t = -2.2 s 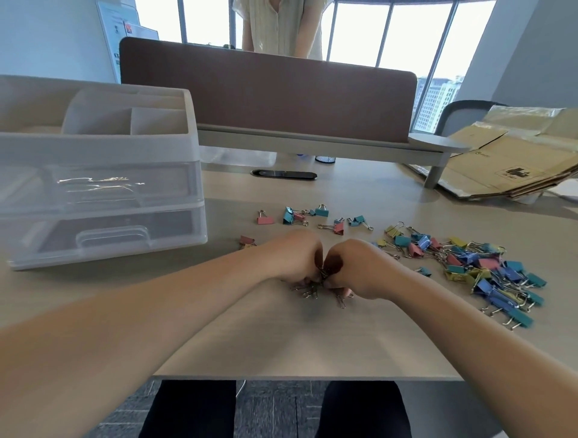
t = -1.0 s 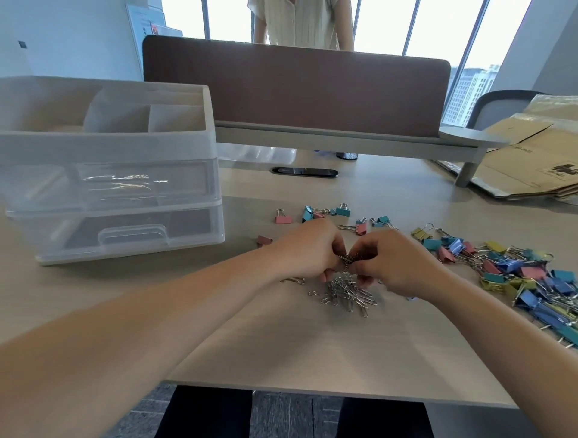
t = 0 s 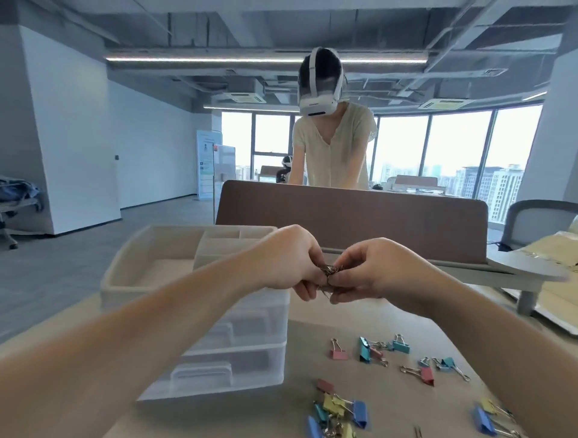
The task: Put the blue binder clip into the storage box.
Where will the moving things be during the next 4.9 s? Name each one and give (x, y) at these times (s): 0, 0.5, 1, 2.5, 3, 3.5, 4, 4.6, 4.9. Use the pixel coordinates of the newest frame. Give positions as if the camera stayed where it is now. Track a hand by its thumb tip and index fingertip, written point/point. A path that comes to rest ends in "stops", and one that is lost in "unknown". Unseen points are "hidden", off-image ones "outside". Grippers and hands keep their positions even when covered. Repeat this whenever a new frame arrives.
bunch of silver paper clips: (327, 273) (257, 257) (255, 278) hidden hidden hidden hidden hidden hidden
left hand: (322, 278)/(321, 282) (252, 261)/(256, 264) (248, 264)/(258, 266) outside/(410, 434) outside outside outside/(408, 432) outside outside
right hand: (331, 284)/(332, 281) (260, 262)/(263, 263) (269, 264)/(266, 269) outside/(435, 436) outside (433, 422)/(409, 406) outside outside outside

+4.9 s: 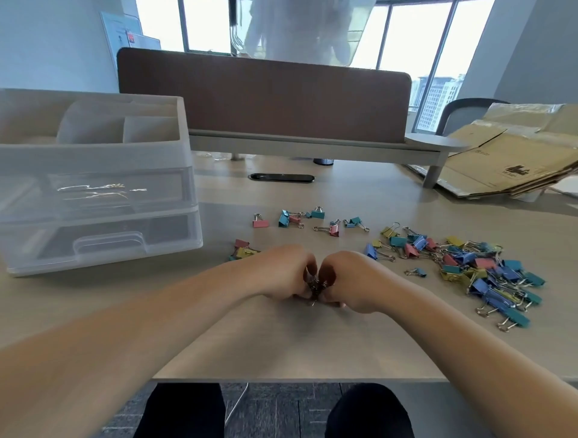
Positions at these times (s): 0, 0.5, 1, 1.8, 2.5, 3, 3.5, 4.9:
bunch of silver paper clips: (315, 285) (313, 290) (312, 287) (312, 265) (167, 125) (145, 129) (135, 136) hidden
small bunch of silver paper clips: hidden hidden hidden (311, 303) hidden hidden hidden (317, 291)
left hand: (310, 293)/(315, 273) (307, 282)/(306, 279) (299, 273)/(311, 278) (314, 261)/(311, 262) (161, 123)/(162, 127) (137, 118)/(146, 127) (137, 118)/(145, 120) (321, 317)/(311, 284)
right hand: (320, 295)/(329, 291) (324, 284)/(324, 286) (324, 280)/(320, 281) (322, 266)/(318, 269) (180, 129)/(177, 133) (163, 113)/(158, 126) (174, 115)/(163, 117) (328, 270)/(318, 272)

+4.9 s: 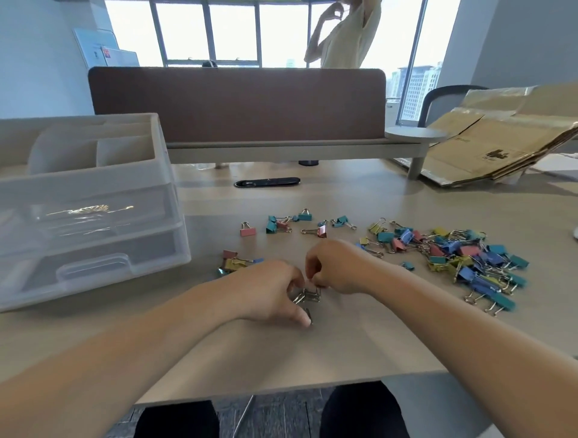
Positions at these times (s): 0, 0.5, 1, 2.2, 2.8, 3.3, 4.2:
left hand: (312, 322)/(302, 289) (292, 285)/(303, 285) (302, 303)/(305, 288) (297, 295)/(300, 296) (290, 284)/(299, 291) (291, 300)/(303, 290) (295, 291)/(297, 292)
right hand: (316, 273)/(307, 276) (311, 291)/(328, 292) (312, 298)/(314, 297) (315, 289)/(315, 291) (317, 289)/(324, 299) (318, 291)/(317, 293) (322, 291)/(322, 292)

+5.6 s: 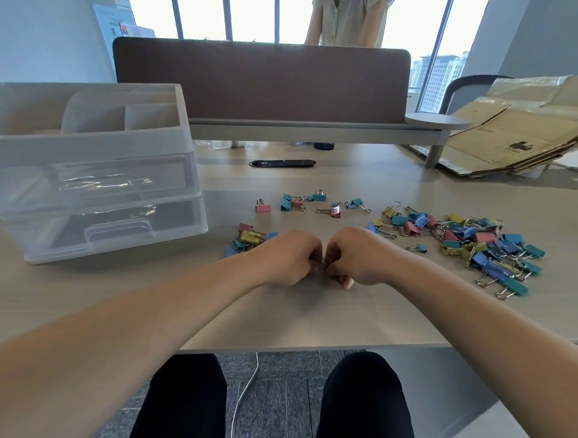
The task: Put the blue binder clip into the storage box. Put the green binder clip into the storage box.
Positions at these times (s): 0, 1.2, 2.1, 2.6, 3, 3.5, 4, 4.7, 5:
small bunch of silver paper clips: (323, 267) (194, 114) (153, 125) hidden hidden hidden hidden hidden hidden
bunch of blue paper clips: hidden (367, 255) (367, 255) (367, 255) (367, 255) (375, 256) (361, 252) (353, 252) (358, 249)
left hand: (315, 260)/(320, 262) (190, 109)/(186, 118) (139, 101)/(147, 114) (188, 99)/(188, 110) (337, 210)/(331, 215) (372, 262)/(373, 241) (354, 251)/(361, 254) (348, 255)/(348, 235) (350, 251)/(357, 249)
right hand: (333, 274)/(330, 276) (204, 119)/(208, 128) (162, 109)/(166, 115) (206, 125)/(218, 130) (343, 211)/(348, 213) (385, 265)/(401, 264) (369, 257)/(363, 256) (361, 252)/(361, 251) (362, 250)/(360, 252)

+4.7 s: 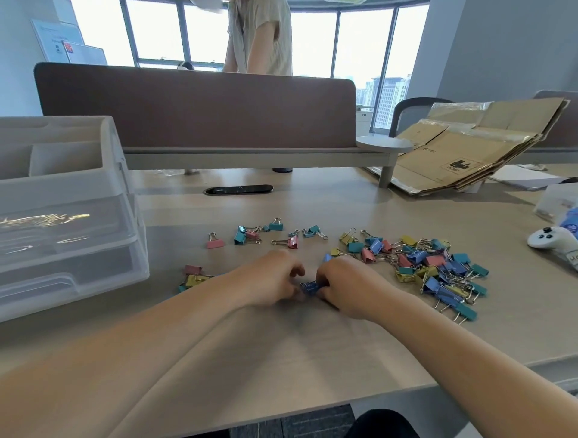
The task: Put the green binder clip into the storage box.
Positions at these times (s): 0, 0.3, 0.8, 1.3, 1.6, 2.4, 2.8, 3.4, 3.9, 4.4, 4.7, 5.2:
bunch of blue paper clips: (310, 288) (315, 285) (314, 279) (279, 242) (179, 186) outside outside hidden hidden hidden hidden hidden
blue paper clip: hidden hidden (323, 300) (323, 300) (323, 300) (323, 300) (323, 300) (323, 300) (323, 300) (323, 301) (323, 301) (246, 255)
left hand: (304, 293)/(304, 269) (306, 288)/(314, 284) (309, 282)/(313, 282) (279, 244)/(275, 250) (180, 189)/(178, 198) outside outside (215, 222)/(214, 223) (315, 286)/(326, 283) (317, 294)/(321, 297) (318, 297)/(323, 295) (240, 258)/(243, 261)
right hand: (317, 288)/(318, 286) (318, 287)/(317, 287) (317, 281)/(314, 285) (281, 243)/(286, 252) (179, 189)/(183, 198) outside (1, 148)/outside (228, 221)/(226, 230) (331, 295)/(332, 300) (335, 292)/(338, 298) (333, 294)/(333, 299) (251, 256)/(252, 260)

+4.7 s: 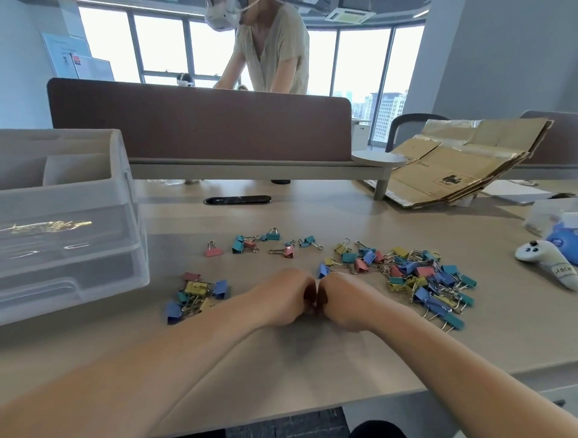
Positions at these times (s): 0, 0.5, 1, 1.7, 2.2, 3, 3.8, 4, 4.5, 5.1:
blue paper clip: (316, 308) (243, 263) (16, 158) hidden hidden hidden hidden hidden hidden hidden
bunch of blue, yellow, green and pink binder clips: (195, 296) (195, 296) (195, 296) (195, 296) (201, 294) (221, 249) (233, 279) stops
bunch of teal and pink binder clips: (247, 243) (247, 243) (247, 243) (247, 243) (247, 243) (247, 243) (247, 243) (247, 243) (255, 247) (253, 233)
left hand: (311, 304)/(317, 302) (237, 265)/(240, 268) outside/(11, 159) (87, 220)/(83, 232) (190, 328)/(200, 272) (209, 266)/(212, 244) (223, 265)/(224, 253) (227, 245)/(230, 235) (252, 257)/(252, 231) (240, 238)/(244, 227)
right hand: (326, 301)/(326, 307) (248, 263)/(248, 268) (37, 159)/(29, 163) (108, 191)/(104, 200) (190, 324)/(195, 273) (224, 256)/(227, 249) (246, 246)/(243, 247) (259, 237)/(260, 228) (260, 251)/(255, 237) (256, 226)/(261, 226)

